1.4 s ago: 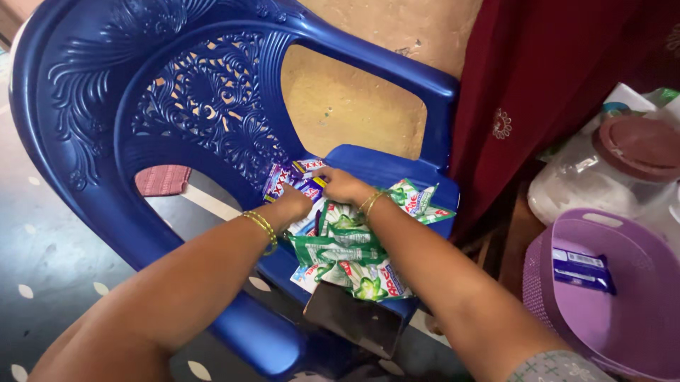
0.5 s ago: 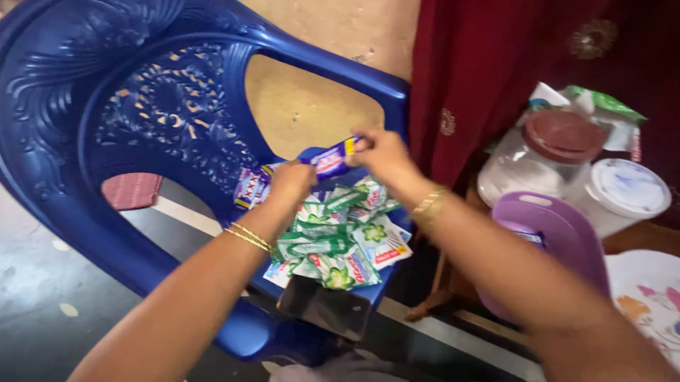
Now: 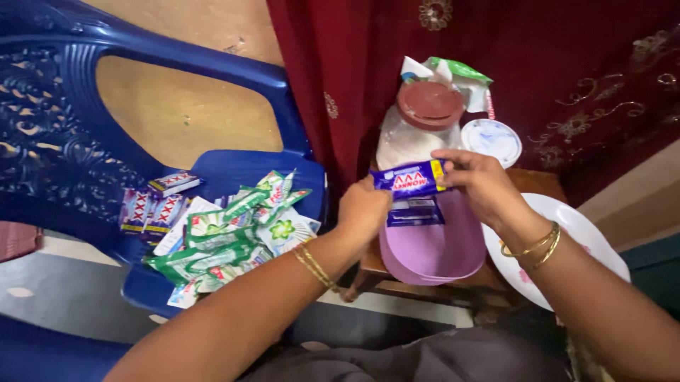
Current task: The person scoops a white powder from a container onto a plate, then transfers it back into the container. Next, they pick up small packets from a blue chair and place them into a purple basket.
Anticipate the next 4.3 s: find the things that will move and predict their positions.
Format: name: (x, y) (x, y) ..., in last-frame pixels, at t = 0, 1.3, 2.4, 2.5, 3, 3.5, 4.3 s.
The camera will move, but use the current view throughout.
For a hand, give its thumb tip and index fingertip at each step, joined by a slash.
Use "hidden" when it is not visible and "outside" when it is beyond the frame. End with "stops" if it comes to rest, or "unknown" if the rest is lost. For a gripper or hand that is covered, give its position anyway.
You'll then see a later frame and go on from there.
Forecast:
blue XXX soap packet with yellow end: (409, 179) (425, 200) (414, 204) stops
left hand: (384, 194)/(379, 181) (419, 208)/(388, 195) (375, 323)/(360, 282) (360, 336)/(346, 295) (303, 358)/(294, 320) outside/(294, 348) outside
right hand: (442, 181)/(432, 156) (433, 235)/(425, 233) (367, 225)/(355, 219) (329, 233)/(319, 228) (266, 270)/(256, 266) (251, 262)/(241, 259) (220, 265)/(213, 260)

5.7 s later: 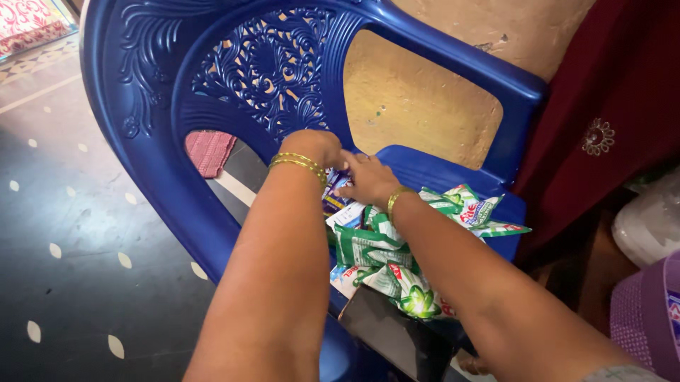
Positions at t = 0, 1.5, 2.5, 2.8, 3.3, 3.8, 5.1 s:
blue XXX soap packet: hidden (339, 165) (465, 154) (643, 209) outside hidden outside
left hand: (342, 172)/(327, 161) (337, 168)/(329, 155) (436, 184)/(440, 161) (648, 245)/(631, 185) outside outside outside
right hand: (338, 195)/(342, 161) (353, 187)/(338, 177) (513, 183)/(520, 139) outside outside outside outside

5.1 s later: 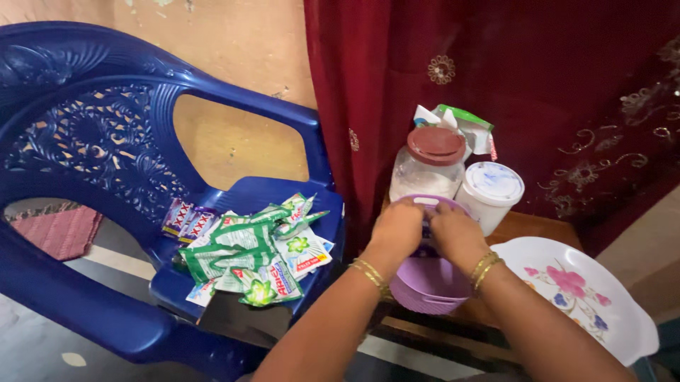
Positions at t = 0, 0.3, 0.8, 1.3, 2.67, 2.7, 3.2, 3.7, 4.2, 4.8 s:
blue XXX soap packet: (199, 224) (199, 224) (195, 222) (191, 220) (204, 190) (206, 189) (351, 204) (429, 220) stops
left hand: (412, 223)/(417, 217) (326, 191)/(327, 177) (187, 234)/(176, 222) (198, 260)/(202, 244) (185, 211)/(180, 201) (186, 207)/(183, 197) (344, 215)/(333, 181) (407, 236)/(415, 206) (419, 236)/(421, 208) (420, 229)/(418, 215)
right hand: (435, 231)/(426, 213) (347, 210)/(343, 183) (215, 222)/(213, 219) (180, 227)/(179, 213) (202, 194)/(205, 176) (205, 190)/(208, 172) (364, 200)/(361, 173) (434, 242)/(434, 203) (452, 234)/(445, 210) (449, 232)/(442, 211)

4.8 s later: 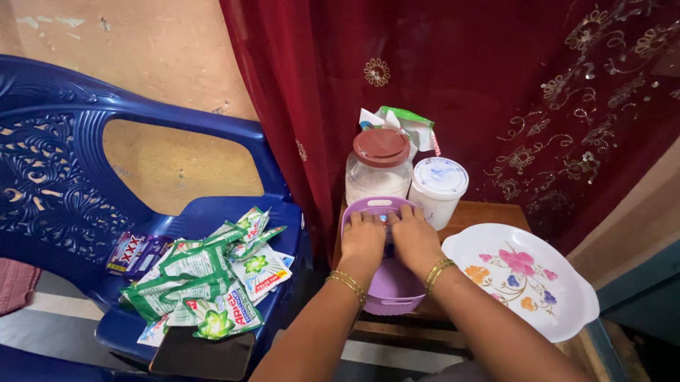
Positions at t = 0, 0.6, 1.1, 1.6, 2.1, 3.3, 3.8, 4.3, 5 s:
blue XXX soap packet: (126, 253) (126, 253) (126, 253) (126, 253) (108, 265) (121, 259) (120, 242) (282, 231) (377, 225)
left hand: (375, 234)/(372, 220) (378, 235)/(376, 225) (222, 258)/(224, 228) (94, 283)/(80, 271) (130, 296)/(90, 269) (108, 285)/(105, 280) (96, 224)/(93, 220) (257, 221)/(255, 209) (362, 237)/(365, 217)
right hand: (402, 234)/(393, 214) (397, 234)/(391, 220) (267, 254)/(264, 232) (120, 291)/(116, 271) (112, 310)/(117, 298) (111, 303)/(117, 296) (126, 258)/(134, 223) (288, 253)/(265, 210) (393, 240)/(378, 212)

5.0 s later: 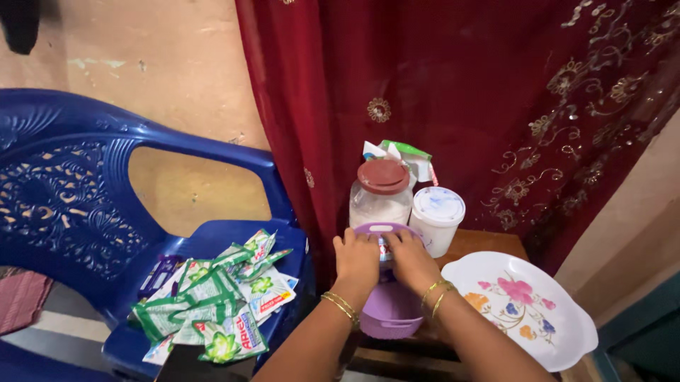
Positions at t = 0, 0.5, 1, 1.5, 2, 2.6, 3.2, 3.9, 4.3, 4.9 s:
blue XXX soap packet: (382, 247) (381, 242) (383, 236) stops
dark blue soap packet: (160, 276) (160, 276) (160, 276) (160, 276) (160, 276) (160, 276) (152, 275) (146, 244) (202, 233) (398, 276)
left hand: (369, 258)/(371, 239) (370, 252)/(369, 237) (374, 251)/(374, 246) (373, 252)/(374, 245) (253, 253)/(250, 250) (129, 288)/(121, 282) (149, 303)/(135, 290) (128, 238)/(118, 240) (198, 231)/(196, 230) (395, 301)/(387, 260)
right hand: (397, 261)/(384, 234) (401, 255)/(386, 232) (384, 250)/(385, 247) (383, 250)/(386, 248) (264, 251)/(268, 250) (139, 306)/(138, 286) (145, 301)/(149, 291) (158, 287)/(156, 256) (215, 267)/(205, 211) (404, 300)/(392, 258)

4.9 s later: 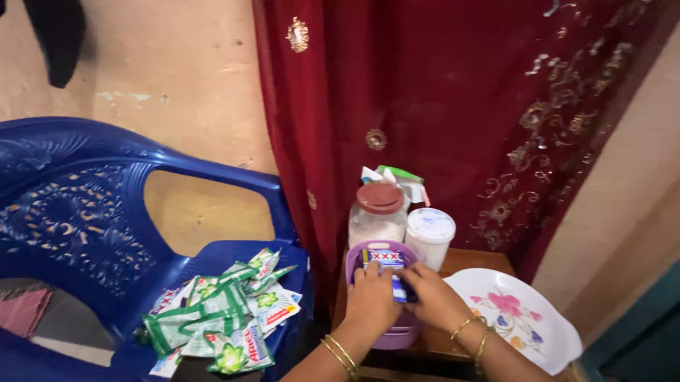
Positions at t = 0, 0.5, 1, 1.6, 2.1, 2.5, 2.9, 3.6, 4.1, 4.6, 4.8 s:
dark blue soap packet: (399, 288) hidden hidden hidden (382, 300) stops
blue XXX soap packet: (166, 301) (166, 301) (166, 301) (166, 301) (166, 301) (166, 301) (166, 301) (164, 292) (171, 284) (180, 262) (230, 260)
left hand: (397, 310)/(389, 272) (385, 304)/(381, 298) (380, 295)/(380, 289) (381, 301)/(380, 295) (308, 259)/(304, 257) (170, 305)/(168, 296) (161, 317)/(143, 309) (150, 319)/(137, 309) (160, 302)/(148, 299) (177, 256)/(176, 258) (227, 251)/(229, 250)
right hand: (405, 309)/(394, 270) (406, 312)/(403, 298) (403, 308)/(394, 284) (398, 308)/(400, 298) (318, 259)/(327, 260) (187, 300)/(189, 294) (174, 322)/(163, 310) (167, 317)/(161, 304) (167, 317)/(162, 304) (194, 286)/(188, 247) (243, 270)/(230, 239)

